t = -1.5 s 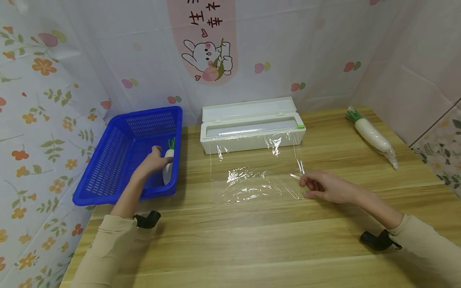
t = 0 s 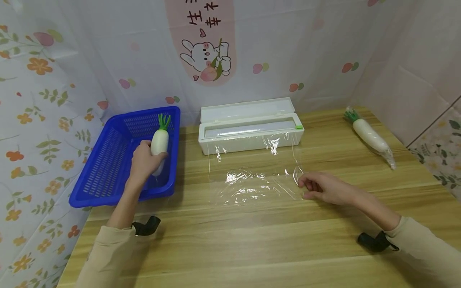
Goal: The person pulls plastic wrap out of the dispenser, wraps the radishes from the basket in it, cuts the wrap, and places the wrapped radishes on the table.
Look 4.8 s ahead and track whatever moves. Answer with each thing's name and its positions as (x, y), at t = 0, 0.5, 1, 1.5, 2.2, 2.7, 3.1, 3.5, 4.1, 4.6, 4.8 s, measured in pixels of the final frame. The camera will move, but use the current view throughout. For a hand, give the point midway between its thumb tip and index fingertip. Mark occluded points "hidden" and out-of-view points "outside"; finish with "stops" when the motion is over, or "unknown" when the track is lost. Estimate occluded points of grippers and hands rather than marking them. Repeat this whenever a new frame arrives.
white radish with green leaves: (159, 146) (169, 133) (203, 135) (236, 150) (261, 162) (259, 160) stops
left hand: (160, 148) (171, 136) (201, 139) (234, 153) (260, 163) (258, 160) (259, 162) (260, 163) (243, 163) (227, 182) (223, 194)

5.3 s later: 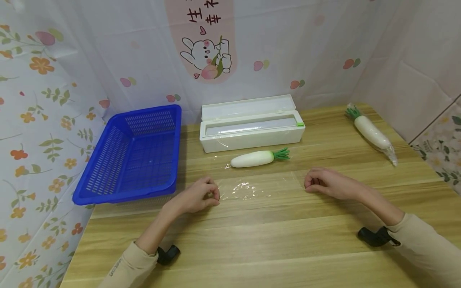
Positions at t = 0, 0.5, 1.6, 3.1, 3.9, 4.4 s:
clear plastic wrap sheet: (258, 174) (259, 174) (258, 161) (252, 147) stops
left hand: (219, 204) (217, 200) (216, 165) (214, 148) (214, 148) (213, 143)
right hand: (309, 190) (310, 190) (313, 157) (301, 141) (298, 138) (310, 129)

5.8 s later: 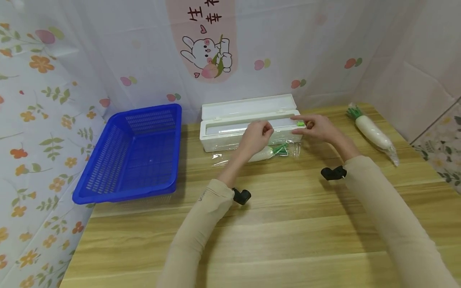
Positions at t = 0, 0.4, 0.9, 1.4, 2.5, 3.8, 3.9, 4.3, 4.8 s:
left hand: (276, 131) (293, 127) (305, 123) (303, 124) (273, 128) (211, 135) (210, 135) (205, 135) (205, 136)

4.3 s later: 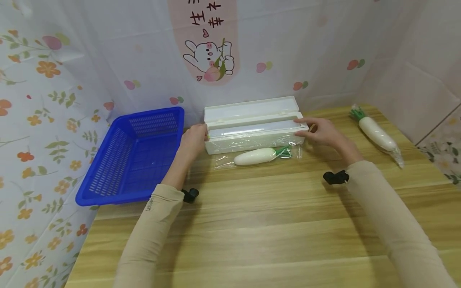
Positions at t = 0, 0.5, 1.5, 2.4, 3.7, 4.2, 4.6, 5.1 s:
left hand: (208, 137) (208, 138) (221, 136) (222, 140) (222, 156) (224, 163) (224, 162) (226, 159)
right hand: (299, 127) (298, 127) (300, 132) (301, 134) (303, 145) (300, 153) (297, 155) (301, 150)

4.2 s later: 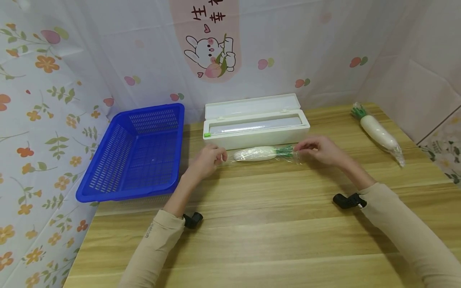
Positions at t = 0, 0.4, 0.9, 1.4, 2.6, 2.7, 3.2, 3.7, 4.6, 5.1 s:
white radish with green leaves: (259, 153) (258, 152) (258, 152) (259, 153) (261, 138) (262, 136) (264, 127) (264, 122) (267, 124) (273, 128)
clear plastic wrap sheet: (259, 154) (260, 153) (260, 153) (260, 153) (262, 137) (263, 135) (265, 127) (264, 122) (268, 124) (274, 128)
left hand: (224, 161) (224, 160) (226, 157) (232, 154) (228, 144) (229, 142) (229, 134) (222, 129) (212, 133) (228, 140)
right hand: (301, 152) (298, 153) (302, 148) (296, 149) (305, 130) (307, 127) (314, 118) (318, 114) (324, 114) (329, 110)

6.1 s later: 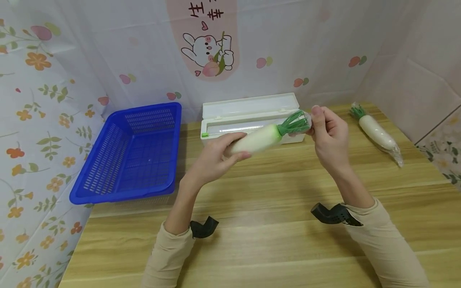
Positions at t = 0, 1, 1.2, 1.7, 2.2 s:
white radish with green leaves: (261, 138) (263, 132) (266, 134) (268, 135) (281, 136)
clear plastic wrap sheet: (264, 138) (266, 129) (269, 130) (270, 132) (282, 133)
left hand: (250, 145) (262, 144) (265, 146) (265, 146) (253, 144)
right hand: (313, 118) (274, 129) (270, 135) (273, 132) (287, 128)

